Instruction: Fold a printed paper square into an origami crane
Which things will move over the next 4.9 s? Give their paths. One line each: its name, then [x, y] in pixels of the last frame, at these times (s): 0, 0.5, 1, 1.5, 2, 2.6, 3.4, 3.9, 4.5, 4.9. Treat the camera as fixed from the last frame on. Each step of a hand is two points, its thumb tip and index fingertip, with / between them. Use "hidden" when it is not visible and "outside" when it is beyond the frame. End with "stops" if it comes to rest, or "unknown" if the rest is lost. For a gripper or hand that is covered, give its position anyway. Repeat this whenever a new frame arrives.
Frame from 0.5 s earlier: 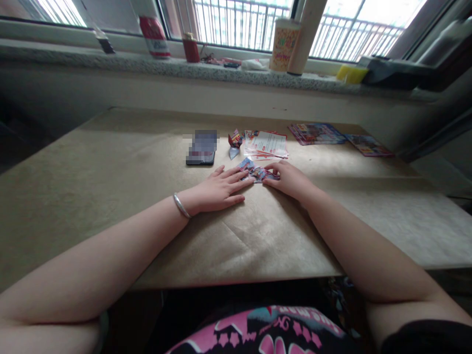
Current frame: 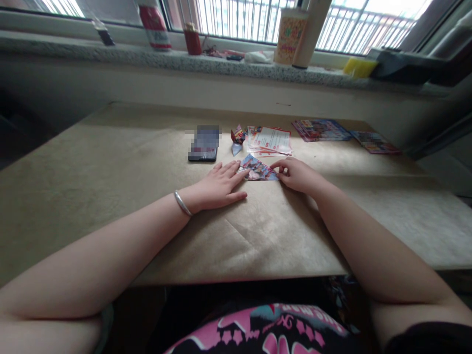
colorful printed origami paper: [256, 170] [250, 172] [249, 165] [248, 161] [249, 167] [249, 164] [253, 153] [251, 154] [253, 163] [253, 166]
left hand: [246, 195]/[249, 171] [245, 186]/[243, 156] [237, 177]/[240, 148] [235, 178]/[246, 148] [242, 187]/[242, 146] [234, 184]/[237, 145] [229, 165]/[236, 157] [226, 169]/[236, 156] [231, 167]/[229, 171] [230, 167]/[233, 167]
right hand: [278, 175]/[269, 170] [264, 176]/[265, 173] [267, 172]/[266, 171] [266, 171]/[265, 175] [265, 176]/[263, 166] [269, 177]/[261, 165] [278, 164]/[278, 164] [273, 166]/[270, 164] [275, 163]/[272, 164] [269, 164]/[269, 166]

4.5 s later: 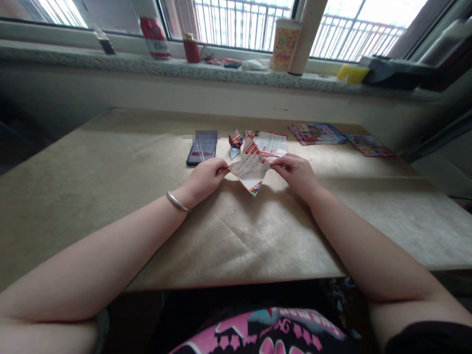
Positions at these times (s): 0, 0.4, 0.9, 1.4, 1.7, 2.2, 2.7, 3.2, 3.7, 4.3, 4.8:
left hand: [229, 171]/[227, 175] [228, 171]/[231, 171] [237, 172]/[234, 172] [233, 163]/[230, 161] [238, 169]/[234, 160] [245, 180]/[241, 166] [242, 176]/[236, 160] [246, 175]/[239, 175] [244, 174]/[240, 167] [243, 174]/[243, 159] [243, 172]/[241, 157]
right hand: [272, 166]/[270, 167] [267, 167]/[267, 169] [261, 172]/[264, 172] [263, 170]/[264, 169] [266, 167]/[271, 164] [265, 171]/[268, 172] [267, 169]/[272, 168] [263, 172]/[266, 173] [265, 171]/[271, 170] [268, 165]/[278, 164] [264, 164]/[268, 160]

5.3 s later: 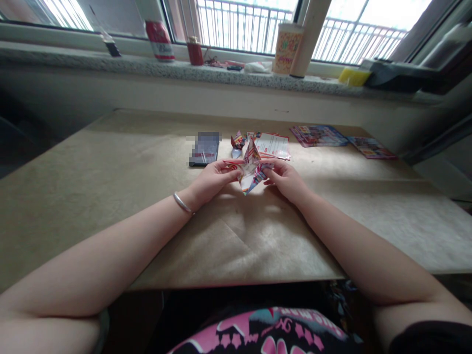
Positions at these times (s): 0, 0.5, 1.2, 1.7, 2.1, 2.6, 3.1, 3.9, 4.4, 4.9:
left hand: [246, 173]/[245, 164] [246, 173]/[246, 172] [245, 175]/[242, 169] [247, 181]/[249, 163] [247, 179]/[248, 165] [246, 178]/[243, 166] [245, 173]/[238, 164] [244, 176]/[246, 175] [242, 178]/[245, 162] [248, 186]/[250, 178]
right hand: [261, 170]/[258, 166] [262, 170]/[258, 172] [263, 169]/[261, 168] [258, 179]/[254, 167] [258, 177]/[258, 175] [265, 169]/[267, 170] [279, 159]/[280, 156] [262, 179]/[258, 167] [259, 181]/[256, 180] [257, 184]/[256, 179]

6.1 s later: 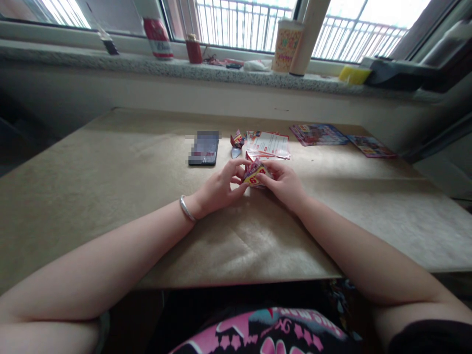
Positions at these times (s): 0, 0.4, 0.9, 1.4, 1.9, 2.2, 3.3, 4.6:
colorful printed origami paper: [254, 173] [255, 171] [256, 168] [254, 170] [250, 166] [248, 165] stops
left hand: [250, 185]/[251, 165] [250, 179]/[254, 164] [251, 181]/[251, 161] [250, 180]/[249, 177] [244, 180]/[247, 179] [245, 182]/[247, 179] [244, 186]/[251, 184] [250, 191]/[259, 184]
right hand: [255, 177]/[253, 169] [254, 175]/[255, 173] [255, 174]/[261, 174] [255, 175]/[259, 170] [258, 180]/[258, 181] [257, 181]/[260, 182] [257, 178]/[263, 184] [261, 171]/[259, 173]

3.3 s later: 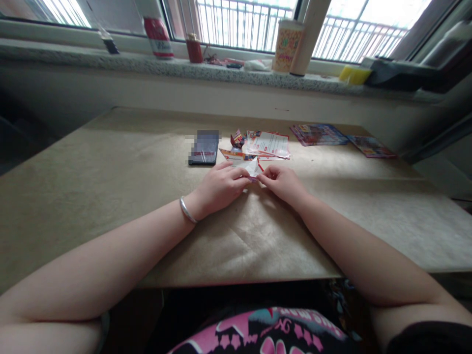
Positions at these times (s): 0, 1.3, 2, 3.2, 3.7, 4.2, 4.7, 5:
colorful printed origami paper: [248, 165] [245, 165] [247, 175] [248, 170] [251, 158] [252, 161] stops
left hand: [243, 185]/[251, 184] [249, 191]/[259, 184] [247, 188]/[254, 159] [249, 181]/[246, 177] [245, 174]/[244, 172] [247, 176]/[244, 177] stops
right hand: [257, 177]/[263, 184] [261, 171]/[259, 173] [257, 176]/[250, 175] [257, 175]/[251, 174] [258, 175]/[253, 174] [256, 175]/[256, 175] stops

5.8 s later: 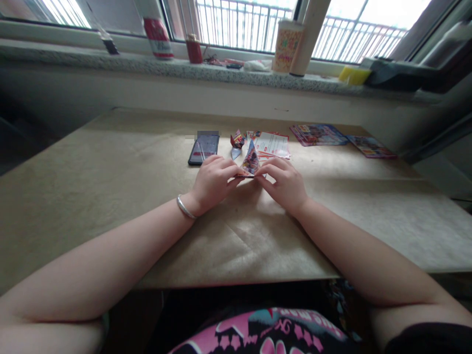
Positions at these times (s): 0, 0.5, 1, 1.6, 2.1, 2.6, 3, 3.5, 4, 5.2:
colorful printed origami paper: [251, 163] [249, 164] [247, 164] [250, 160] [248, 162] [254, 165] [249, 168] [248, 167] [247, 170] [247, 174]
left hand: [245, 176]/[243, 176] [245, 178]/[245, 176] [244, 177]/[242, 175] [239, 172]/[239, 174] [240, 172]/[239, 173] [243, 177]/[244, 175] [244, 175]/[238, 165] [236, 169]/[234, 161] [242, 174]/[240, 167] [241, 178]/[248, 166]
right hand: [258, 175]/[257, 178] [258, 175]/[257, 176] [260, 175]/[257, 176] [263, 173]/[259, 171] [261, 174]/[256, 167] [257, 170]/[262, 167] [259, 169]/[266, 171] [257, 175]/[256, 173] [262, 177]/[254, 167] [258, 182]/[252, 169]

